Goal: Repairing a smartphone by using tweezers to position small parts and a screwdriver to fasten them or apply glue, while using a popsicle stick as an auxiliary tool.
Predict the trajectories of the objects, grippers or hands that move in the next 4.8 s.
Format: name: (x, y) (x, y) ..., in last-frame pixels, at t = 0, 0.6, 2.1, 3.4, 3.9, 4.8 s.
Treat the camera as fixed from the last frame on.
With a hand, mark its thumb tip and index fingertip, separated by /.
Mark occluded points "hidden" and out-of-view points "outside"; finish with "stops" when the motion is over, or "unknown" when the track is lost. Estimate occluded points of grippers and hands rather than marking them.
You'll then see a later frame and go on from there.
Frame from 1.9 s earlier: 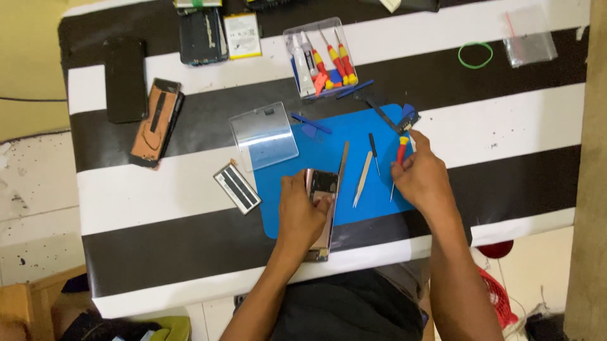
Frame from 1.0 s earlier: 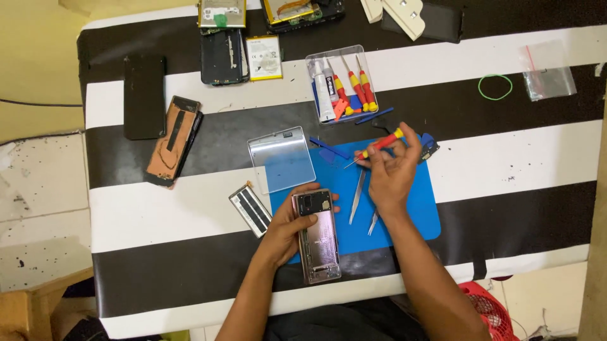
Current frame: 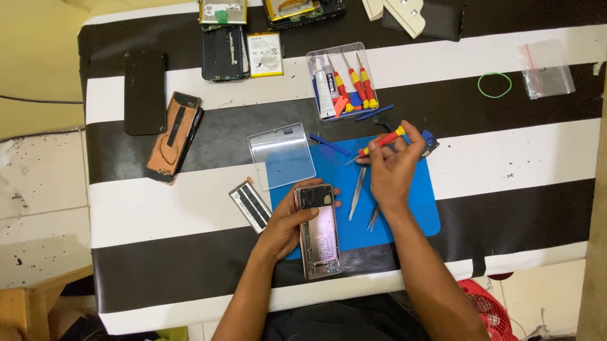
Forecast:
red and yellow screwdriver: (377, 145) (423, 165) (428, 163) stops
metal tweezers: (374, 217) (374, 217) (368, 136) (372, 142) (363, 147) (364, 147)
right hand: (375, 144)/(404, 123) (414, 168)/(446, 153) (361, 143)/(359, 141) (364, 143)/(362, 144) (355, 149)/(353, 150) (357, 151)/(356, 147)

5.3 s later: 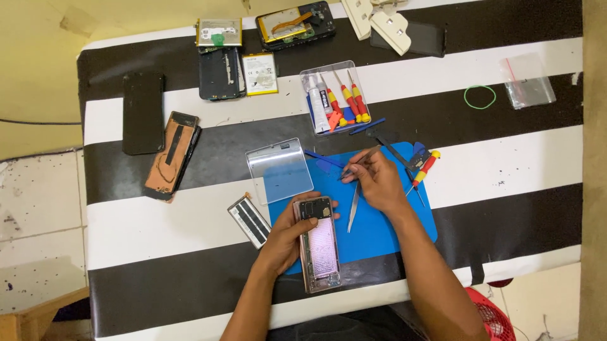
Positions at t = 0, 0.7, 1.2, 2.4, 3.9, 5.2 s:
metal tweezers: (359, 161) (357, 167) (356, 169) (357, 167) (359, 162) (368, 176)
right hand: (353, 164)/(351, 161) (348, 169)/(347, 167) (347, 171)/(346, 169) (348, 169)/(347, 168) (355, 166)/(354, 164) (357, 173)/(361, 170)

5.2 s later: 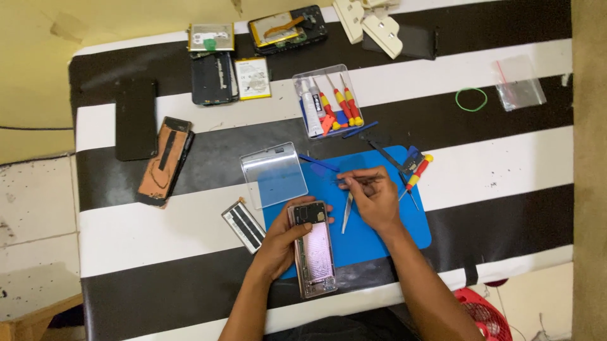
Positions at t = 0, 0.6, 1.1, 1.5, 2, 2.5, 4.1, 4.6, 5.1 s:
right hand: (350, 175)/(354, 173) (348, 178)/(354, 175) (348, 178)/(355, 176) (356, 172)/(361, 169) (351, 176)/(357, 174) (351, 175)/(356, 174) (424, 228)/(410, 193) outside/(580, 319) (417, 181)/(398, 156)

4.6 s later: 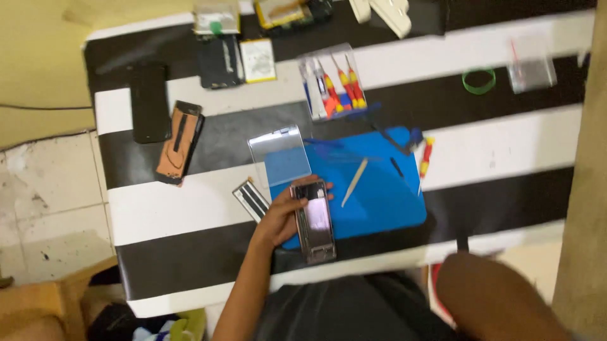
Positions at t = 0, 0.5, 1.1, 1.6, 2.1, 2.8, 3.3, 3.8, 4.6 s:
metal tweezers: (353, 159) (353, 159) (353, 159) (352, 156) (364, 160) (384, 176) (362, 181) (413, 166) (410, 181)
right hand: outside/(472, 302) (400, 176)/(386, 153) (331, 234)/(335, 241) (357, 159)/(355, 156) (375, 167)/(364, 163) (393, 184)/(383, 178) (353, 190)/(352, 178) (406, 172)/(405, 169) (404, 181)/(402, 183)

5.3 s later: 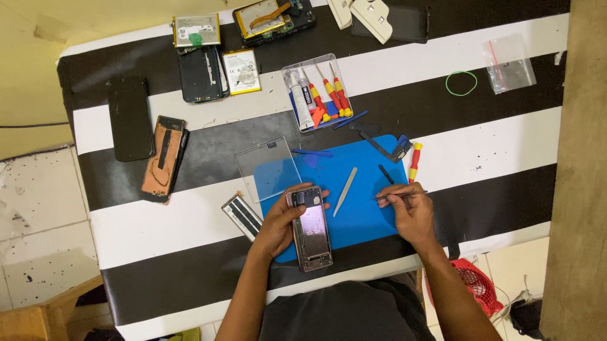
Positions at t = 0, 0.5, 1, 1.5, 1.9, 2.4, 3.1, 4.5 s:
metal tweezers: (401, 195) (401, 195) (359, 214) (355, 223) (410, 223) (381, 212) (383, 206) (339, 235)
right hand: (391, 191)/(392, 194) (390, 191)/(391, 194) (346, 206)/(351, 212) (342, 214)/(347, 222) (395, 215)/(401, 220) (371, 203)/(374, 206) (370, 201)/(374, 202) (324, 223)/(328, 230)

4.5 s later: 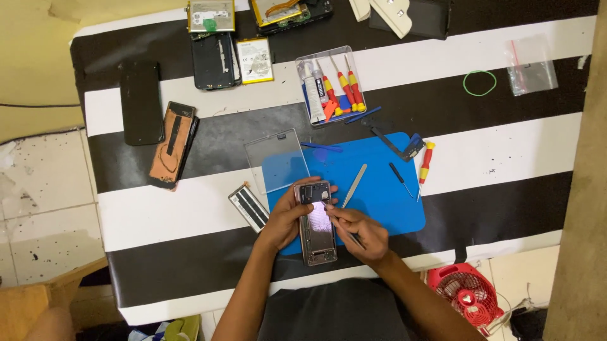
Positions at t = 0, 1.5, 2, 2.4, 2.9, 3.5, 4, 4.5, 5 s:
metal tweezers: (346, 231) (357, 237) (359, 223) (356, 215) (355, 216) (357, 215) (360, 211) (359, 230) (358, 233)
right hand: (331, 218)/(336, 226) (340, 232)/(349, 236) (350, 221)/(355, 224) (351, 215)/(356, 214) (350, 216)/(354, 216) (349, 215)/(356, 215) (351, 211)/(357, 210) (348, 226)/(355, 228) (348, 229)/(353, 233)

